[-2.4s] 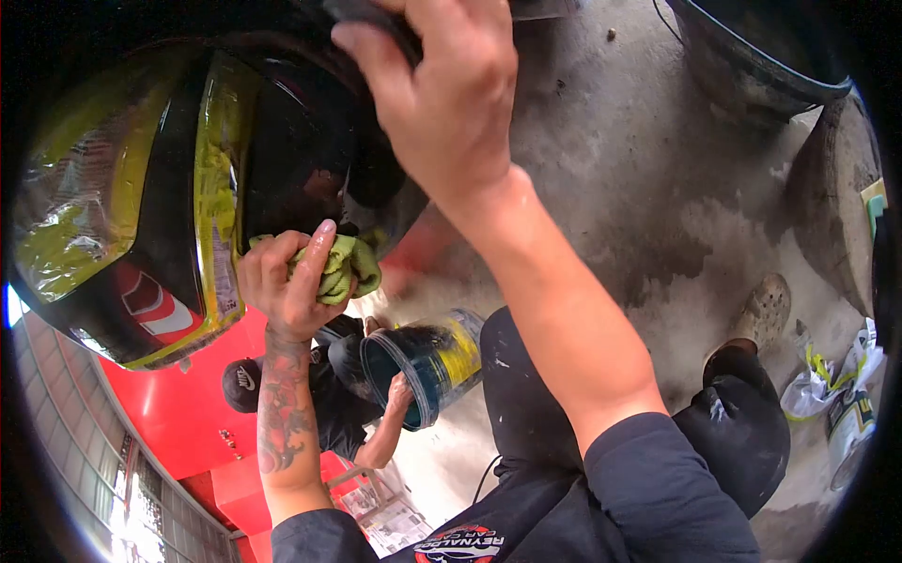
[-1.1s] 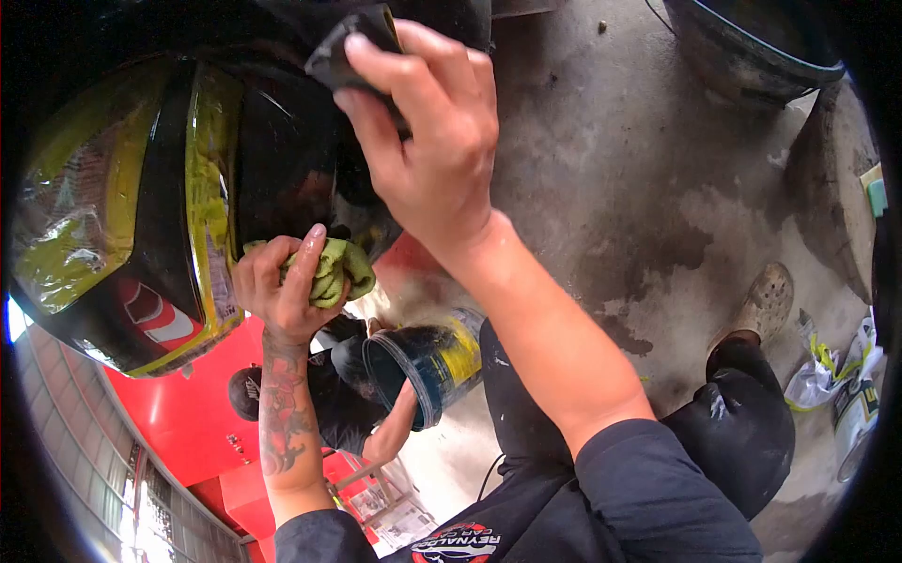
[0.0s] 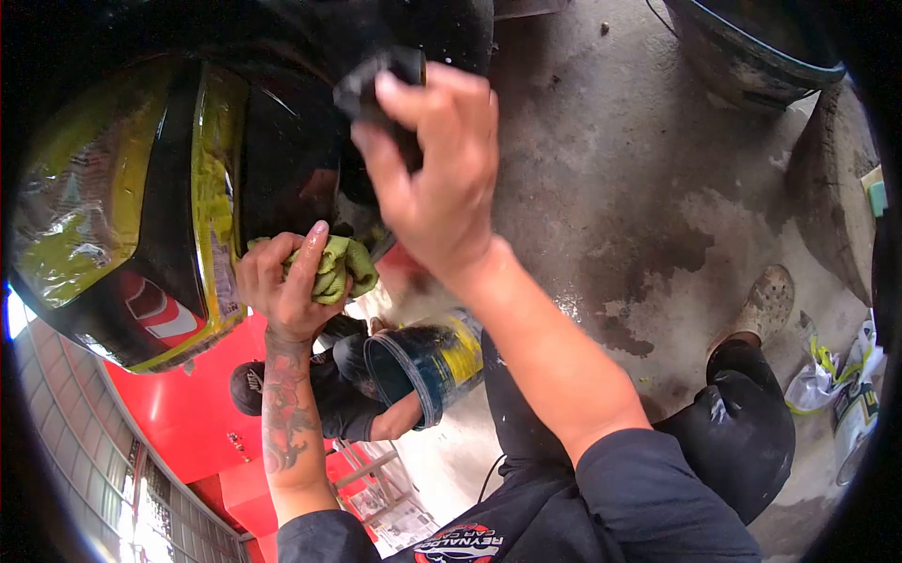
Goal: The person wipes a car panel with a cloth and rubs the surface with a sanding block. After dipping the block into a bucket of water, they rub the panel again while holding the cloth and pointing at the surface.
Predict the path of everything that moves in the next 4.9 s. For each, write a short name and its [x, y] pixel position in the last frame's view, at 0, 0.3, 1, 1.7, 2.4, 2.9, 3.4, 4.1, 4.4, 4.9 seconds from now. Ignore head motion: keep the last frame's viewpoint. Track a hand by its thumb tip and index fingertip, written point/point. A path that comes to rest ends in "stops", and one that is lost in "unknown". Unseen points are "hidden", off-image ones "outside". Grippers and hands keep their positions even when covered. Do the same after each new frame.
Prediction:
green cloth: [335, 267] [334, 267] [334, 268] [333, 268] [335, 268] [334, 268] [342, 262] [308, 174] [314, 308] [304, 230]
black sanding block with sandpaper: [383, 93] [367, 79] [359, 59] [379, 113] [376, 97] [361, 83] [433, 124] [617, 65] [613, 69] [611, 75]
left hand: [341, 263]/[325, 223] [342, 262]/[325, 222] [334, 266]/[321, 225] [338, 265]/[320, 224] [332, 265]/[321, 225] [332, 266]/[319, 224] [339, 260]/[333, 218] [355, 193]/[383, 136] [343, 307]/[352, 248] [281, 170]/[356, 7]
right hand: [364, 133]/[381, 93] [343, 123]/[361, 72] [354, 99]/[359, 52] [374, 150]/[367, 121] [376, 130]/[371, 96] [352, 123]/[355, 85] [421, 159]/[435, 124] [622, 24]/[642, 21] [623, 30]/[641, 27] [622, 28]/[630, 19]

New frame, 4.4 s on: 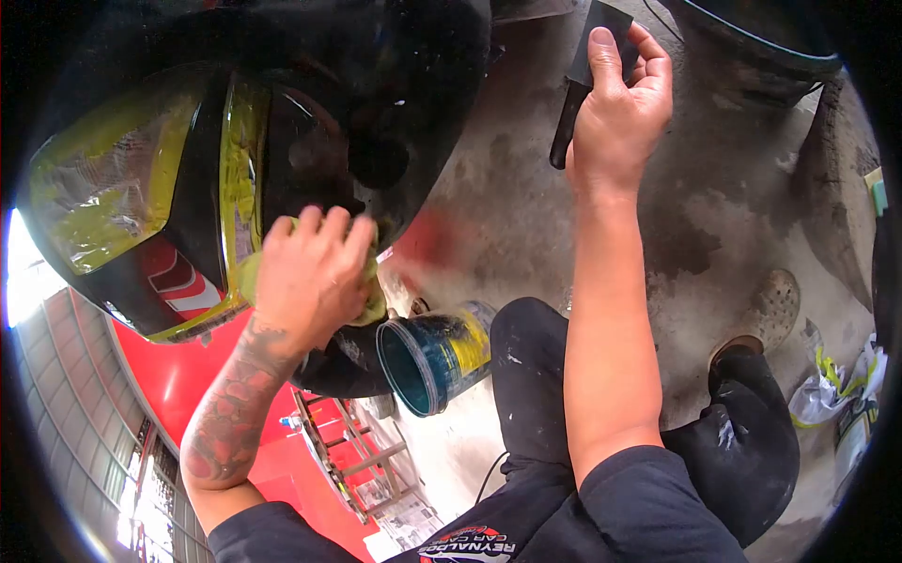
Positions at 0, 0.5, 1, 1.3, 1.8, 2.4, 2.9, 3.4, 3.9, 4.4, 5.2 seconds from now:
green cloth: [321, 281] [313, 209] [316, 238] [324, 232] [316, 234] [335, 241] [338, 238] [340, 237] [340, 237] [336, 233] [330, 233]
black sanding block with sandpaper: [592, 68] [586, 73] [578, 71] [574, 74] [438, 63] [383, 92] [377, 76] [377, 113] [375, 84] [361, 82] [344, 37]
left hand: [349, 283]/[358, 229] [296, 160]/[353, 25] [308, 208]/[369, 86] [326, 199]/[380, 85] [308, 214]/[355, 90] [353, 250]/[333, 200] [348, 244]/[329, 200] [355, 246]/[330, 201] [353, 246]/[330, 202] [353, 242]/[325, 201] [350, 244]/[310, 207]
right hand: [597, 29]/[621, 25] [593, 28]/[605, 18] [576, 34]/[591, 22] [568, 38]/[586, 26] [422, 92]/[436, 49] [376, 131]/[368, 89] [373, 111]/[362, 71] [373, 143]/[362, 108] [368, 117]/[362, 77] [338, 62]/[368, 32] [309, 22]/outside

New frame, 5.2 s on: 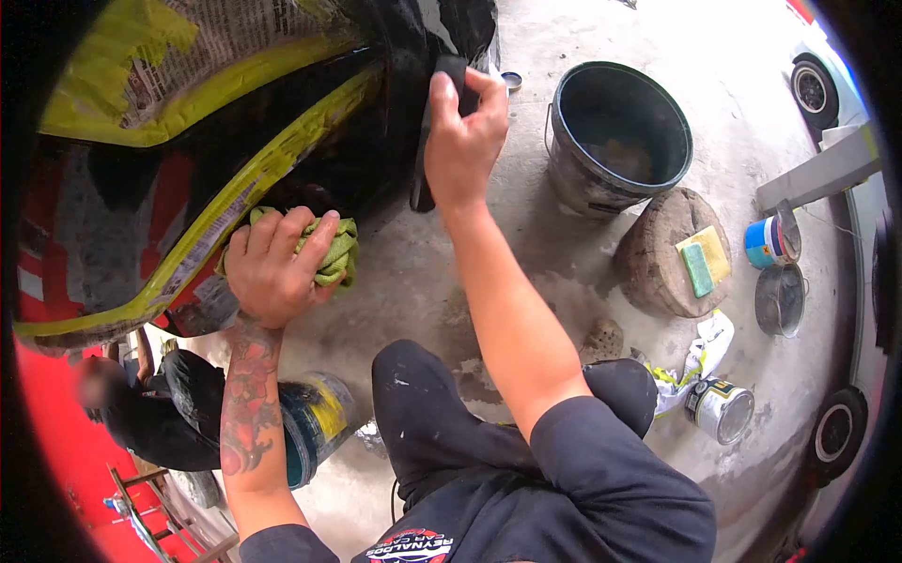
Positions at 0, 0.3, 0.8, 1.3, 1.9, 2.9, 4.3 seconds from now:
black sanding block with sandpaper: [444, 106] [441, 155] [410, 199] [438, 148] [435, 159] [428, 184] [445, 114]
left hand: [324, 267]/[334, 214] [328, 264]/[333, 215] [339, 259]/[332, 212] stops
right hand: [439, 80]/[457, 82] [424, 151]/[444, 143] [391, 201]/[413, 187] [417, 155]/[439, 136] [417, 167]/[435, 146] [413, 177]/[434, 166] [429, 131]/[447, 112]

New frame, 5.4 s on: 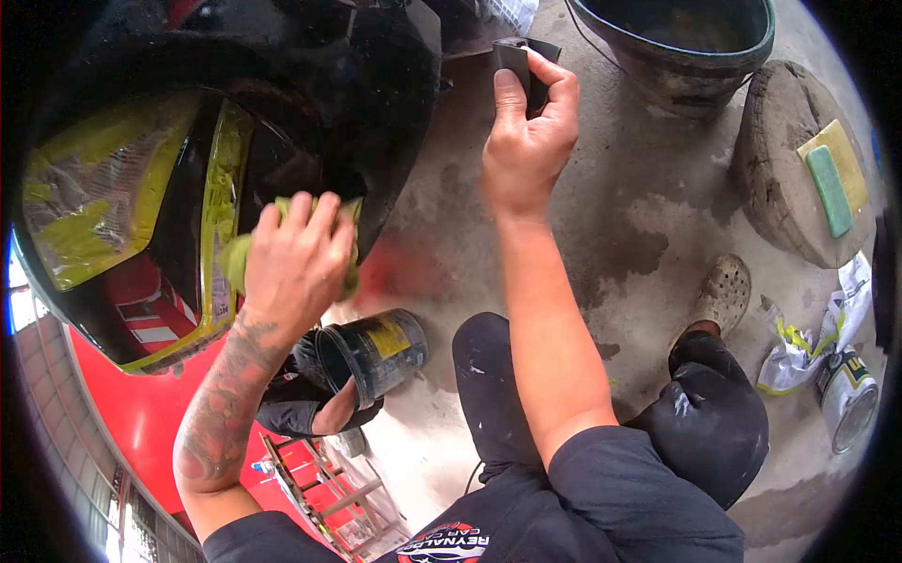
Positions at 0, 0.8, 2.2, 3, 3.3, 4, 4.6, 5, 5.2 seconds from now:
green cloth: [293, 246] [297, 248] [259, 271] [299, 269] [308, 253] [322, 214] outside outside [653, 1]
black sanding block with sandpaper: [524, 73] [527, 67] [512, 72] outside outside outside [681, 2] outside outside
left hand: [327, 251]/[348, 203] [290, 218]/[334, 98] [321, 236]/[318, 134] [338, 244]/[288, 143] [335, 236]/[290, 142] [331, 217]/[261, 177] outside outside outside
right hand: [497, 72]/[519, 60] [503, 64]/[525, 53] [505, 44]/[524, 32] outside [680, 17]/outside [689, 24]/outside [688, 26]/outside [680, 16]/outside [678, 9]/outside

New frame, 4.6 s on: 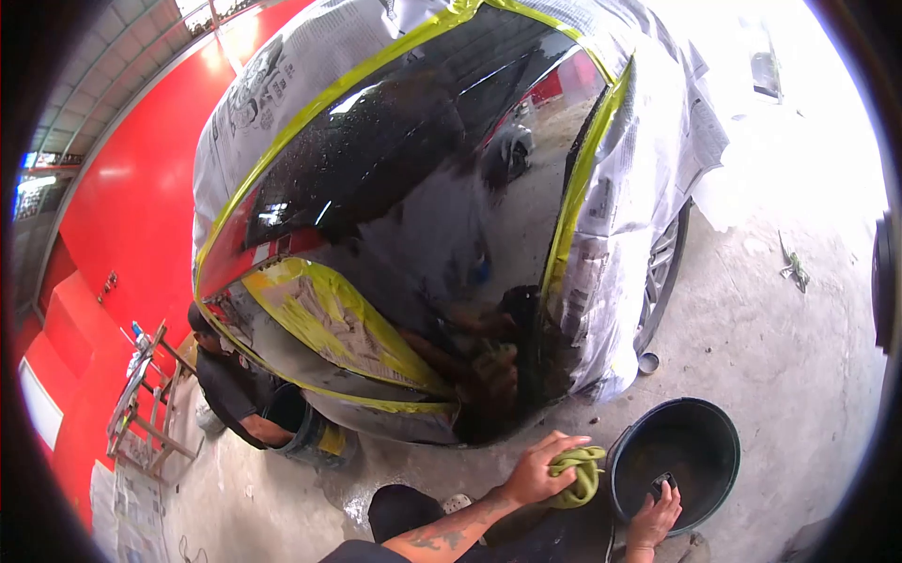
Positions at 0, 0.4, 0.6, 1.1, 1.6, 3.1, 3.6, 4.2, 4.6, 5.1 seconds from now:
green cloth: [575, 476] [643, 483] [644, 485] [612, 494] [610, 526] [610, 536] [597, 526] [566, 514] [575, 507] [586, 500]
black sanding block with sandpaper: [662, 487] [674, 487] [678, 487] [692, 486] [655, 521] [657, 493] [630, 480] [601, 469] [610, 465] [658, 464]
left hand: [574, 470]/[585, 438] [653, 467]/[659, 451] [651, 464]/[663, 453] [633, 455]/[628, 468] [645, 506]/[666, 476] [645, 511]/[661, 460] [626, 498]/[640, 453] [592, 479]/[605, 444] [602, 473]/[616, 441] [610, 472]/[619, 436]
right hand: [650, 499]/[668, 483] [648, 497]/[677, 477] [650, 495]/[678, 477] [691, 492]/[703, 478] [675, 499]/[660, 492] [653, 502]/[666, 478] [640, 495]/[644, 473] [592, 487]/[612, 462] [601, 481]/[618, 461] [647, 476]/[664, 457]

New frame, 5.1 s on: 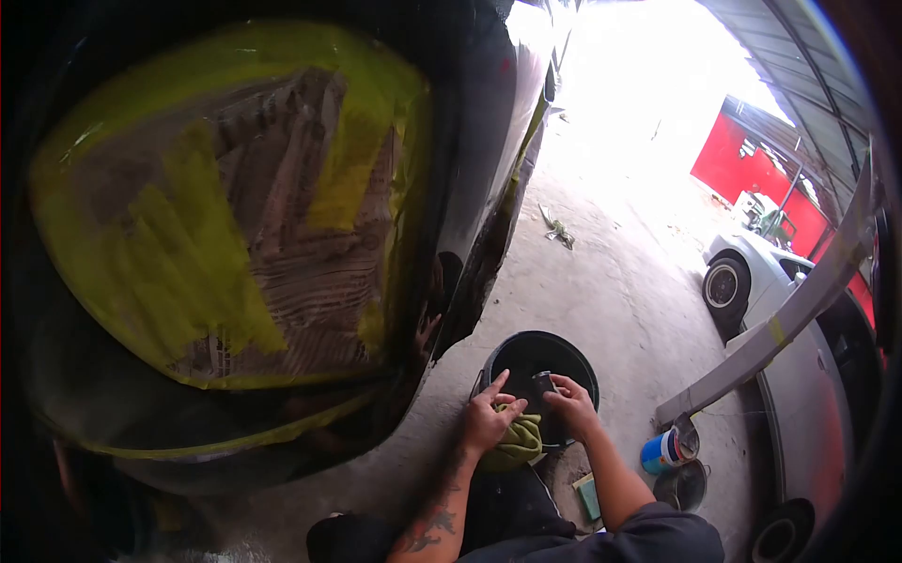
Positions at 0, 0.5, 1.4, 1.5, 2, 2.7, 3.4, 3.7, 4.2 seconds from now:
green cloth: [513, 438] [492, 441] [376, 490] [378, 491] [371, 492] stops
black sanding block with sandpaper: [545, 384] [553, 353] [574, 242] [572, 184] [553, 125] [545, 169] [553, 158] [571, 97] [559, 140]
left hand: [523, 403]/[505, 372] [501, 400]/[484, 370] [360, 450]/[346, 449] [361, 448]/[348, 450] [355, 449]/[342, 450] stops
right hand: [544, 396]/[544, 379] [524, 430]/[525, 426] [559, 271]/[576, 229] [548, 226]/[583, 168] [518, 171]/[571, 109] [506, 212]/[554, 151] [528, 187]/[560, 143] [542, 128]/[567, 91] [535, 160]/[564, 118]

